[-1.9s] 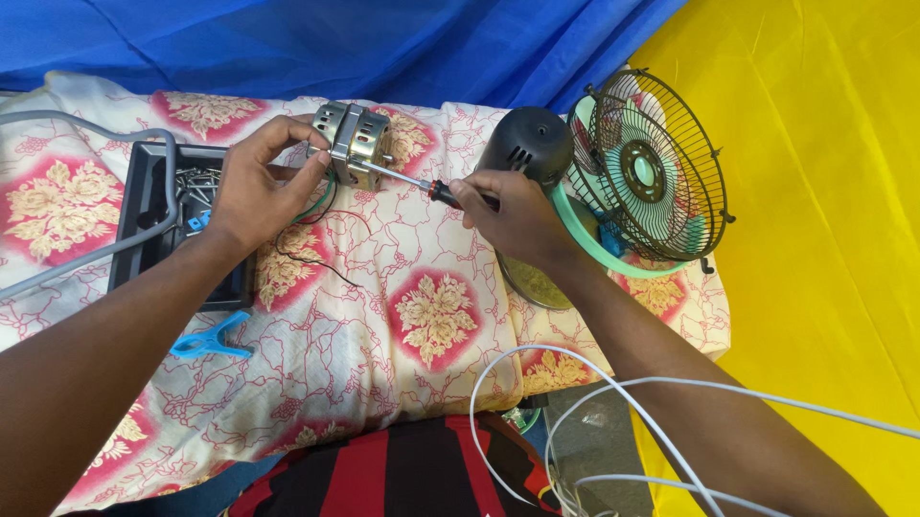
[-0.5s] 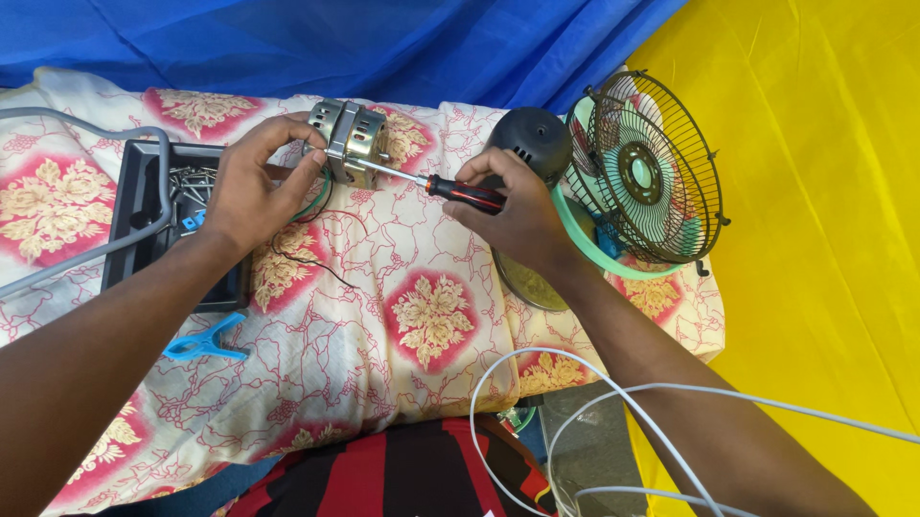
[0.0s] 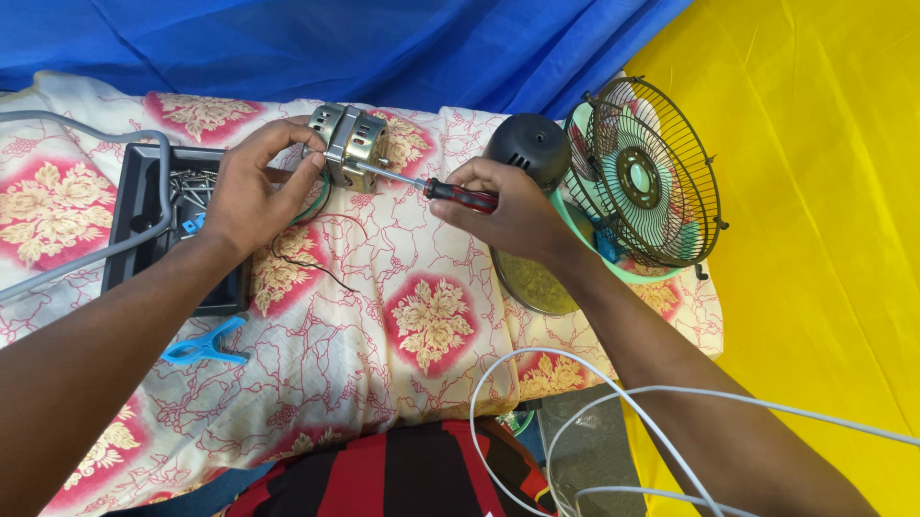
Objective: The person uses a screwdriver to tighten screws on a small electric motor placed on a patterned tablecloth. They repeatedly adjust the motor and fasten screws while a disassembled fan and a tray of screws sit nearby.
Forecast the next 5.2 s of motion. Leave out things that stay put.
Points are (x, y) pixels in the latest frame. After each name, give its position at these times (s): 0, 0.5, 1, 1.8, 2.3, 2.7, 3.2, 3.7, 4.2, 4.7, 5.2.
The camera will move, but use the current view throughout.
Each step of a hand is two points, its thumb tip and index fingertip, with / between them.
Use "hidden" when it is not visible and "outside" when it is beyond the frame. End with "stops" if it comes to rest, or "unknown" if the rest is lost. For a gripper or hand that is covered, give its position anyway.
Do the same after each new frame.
small metal electric motor: (348, 145) (348, 144) (347, 146) (344, 145) (343, 147) (344, 146) (344, 143) (344, 142) (342, 143) (344, 149) (345, 179)
red and black handled screwdriver: (427, 187) (427, 189) (425, 186) (418, 192) (420, 193) (420, 198) (414, 197) (411, 195) (415, 203) (442, 218) (438, 233)
left hand: (319, 160)/(318, 142) (316, 160)/(319, 144) (327, 170)/(316, 147) (324, 168)/(308, 151) (323, 169)/(310, 153) (323, 167)/(310, 151) (323, 165)/(310, 149) (322, 163)/(311, 148) (325, 164)/(294, 127) (321, 149)/(335, 92) (327, 214)/(320, 131)
right hand: (440, 214)/(449, 200) (443, 186)/(441, 193) (445, 186)/(459, 202) (429, 219)/(439, 192) (431, 210)/(428, 202) (434, 202)/(429, 222) (413, 212)/(419, 196) (422, 199)/(418, 212) (429, 203)/(419, 216) (437, 245)/(454, 216) (436, 257)/(451, 226)

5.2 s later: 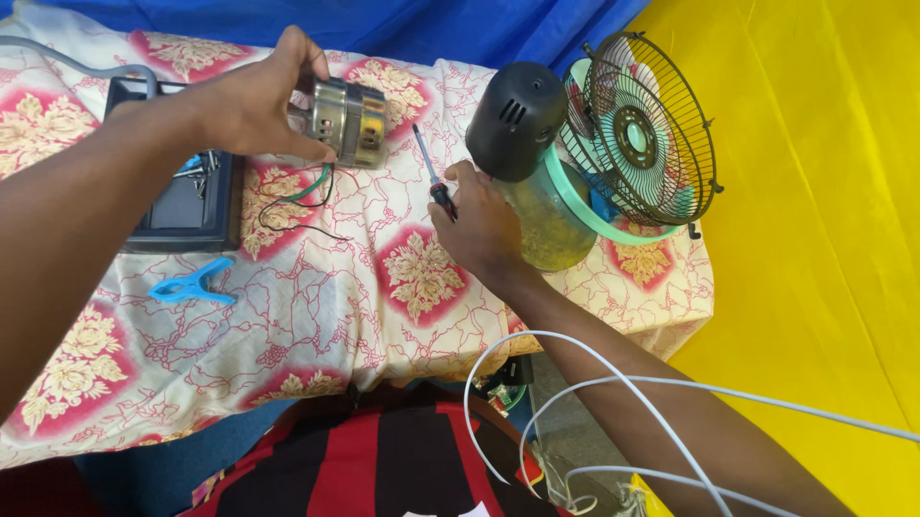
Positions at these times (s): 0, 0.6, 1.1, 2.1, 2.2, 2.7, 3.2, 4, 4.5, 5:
left hand: (326, 159)/(319, 73) (335, 171)/(323, 75) (201, 108)/(190, 100) (192, 154)/(195, 135) (190, 153)/(196, 138) (186, 117)/(192, 106) (179, 120)/(189, 123) (157, 92)/(175, 107) (205, 129)/(198, 109) (204, 130)/(196, 115)
right hand: (434, 208)/(451, 177) (371, 177)/(399, 106) (364, 166)/(373, 107) (371, 157)/(375, 99) (372, 158)/(374, 99) (372, 157)/(374, 100) (378, 156)/(373, 101) (379, 156)/(372, 101) (375, 154)/(366, 103) (375, 155)/(366, 104)

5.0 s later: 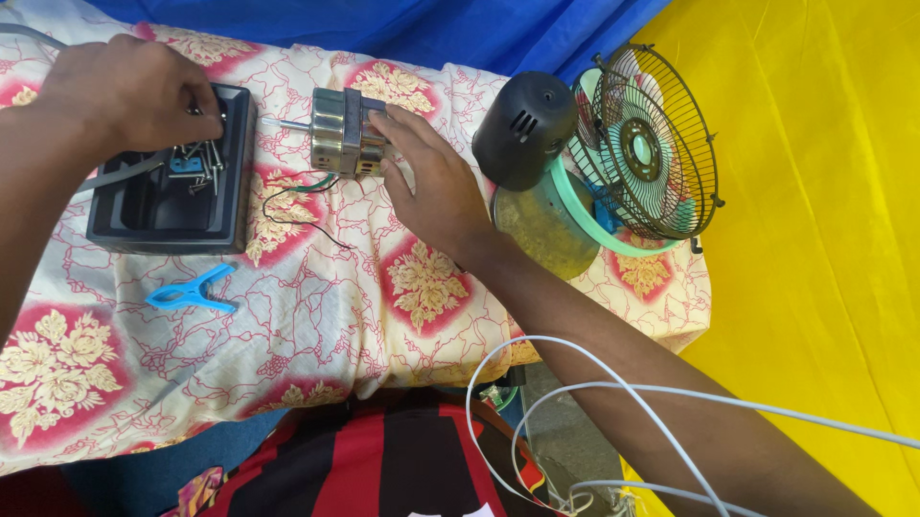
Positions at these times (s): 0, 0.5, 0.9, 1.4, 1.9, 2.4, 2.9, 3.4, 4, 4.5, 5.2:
small metal electric motor: (345, 132) (348, 132) (353, 132) (360, 135) (365, 137) (369, 138) (367, 135) (363, 138) (362, 137) (362, 137) (371, 140)
long thin metal screw: hidden hidden hidden hidden hidden hidden hidden (337, 83) (409, 142) (391, 155) (384, 152)
left hand: (207, 132)/(200, 116) (205, 127)/(214, 106) (212, 148)/(224, 137) (219, 149)/(228, 131) (214, 143)/(222, 143) (190, 141)/(208, 145) (213, 137)/(217, 133) (318, 89)/(329, 85) (324, 93)/(324, 82) (340, 141)/(329, 124) (357, 164)/(350, 150)
right hand: (385, 166)/(378, 115) (387, 166)/(378, 114) (388, 164)/(383, 112) (393, 163)/(389, 118) (399, 166)/(395, 120) (402, 166)/(398, 119) (401, 165)/(398, 117) (386, 134)/(391, 97) (418, 152)/(421, 140) (407, 164)/(406, 158) (392, 162)/(393, 151)

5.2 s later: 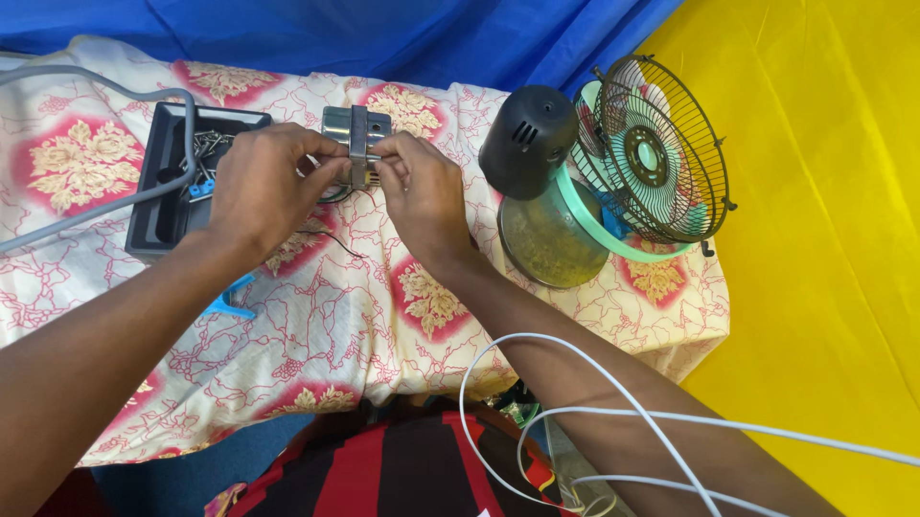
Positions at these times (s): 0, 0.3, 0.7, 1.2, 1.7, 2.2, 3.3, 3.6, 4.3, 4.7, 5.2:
small metal electric motor: (356, 145) (358, 147) (357, 142) (357, 142) (357, 149) (358, 157) (366, 176) (349, 178) (349, 171) (350, 180) (350, 188)
long thin metal screw: (369, 157) (373, 162) (364, 159) (346, 156) (385, 177) (386, 181) hidden hidden hidden hidden hidden
left hand: (344, 168)/(338, 155) (354, 179)/(350, 166) (348, 180)/(341, 156) (343, 167)/(333, 156) (332, 183)/(380, 87) (365, 183)/(382, 139) (381, 165)/(370, 138) (386, 157)/(378, 151) (376, 168)/(377, 155) (377, 163)/(369, 149) (375, 170)/(366, 158)
right hand: (378, 166)/(378, 155) (389, 157)/(396, 153) (376, 166)/(380, 154) (349, 184)/(352, 157) (389, 185)/(392, 184) (391, 187)/(396, 187) (391, 175)/(392, 173) (383, 177)/(382, 175) stops

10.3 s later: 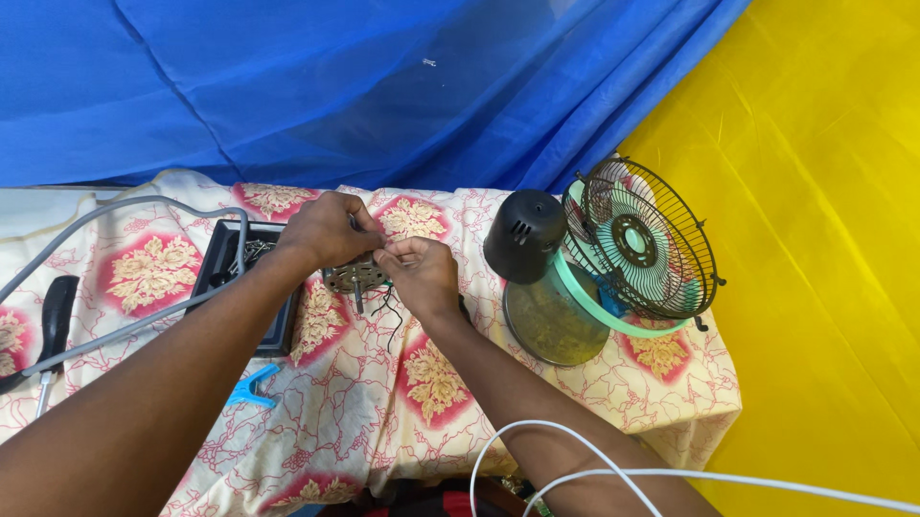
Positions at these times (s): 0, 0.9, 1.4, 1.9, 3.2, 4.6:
left hand: (381, 247)/(366, 239) (379, 239)/(366, 235) (382, 231)/(370, 229) (375, 237)/(365, 228) (356, 240)/(342, 230) (357, 241)/(347, 232)

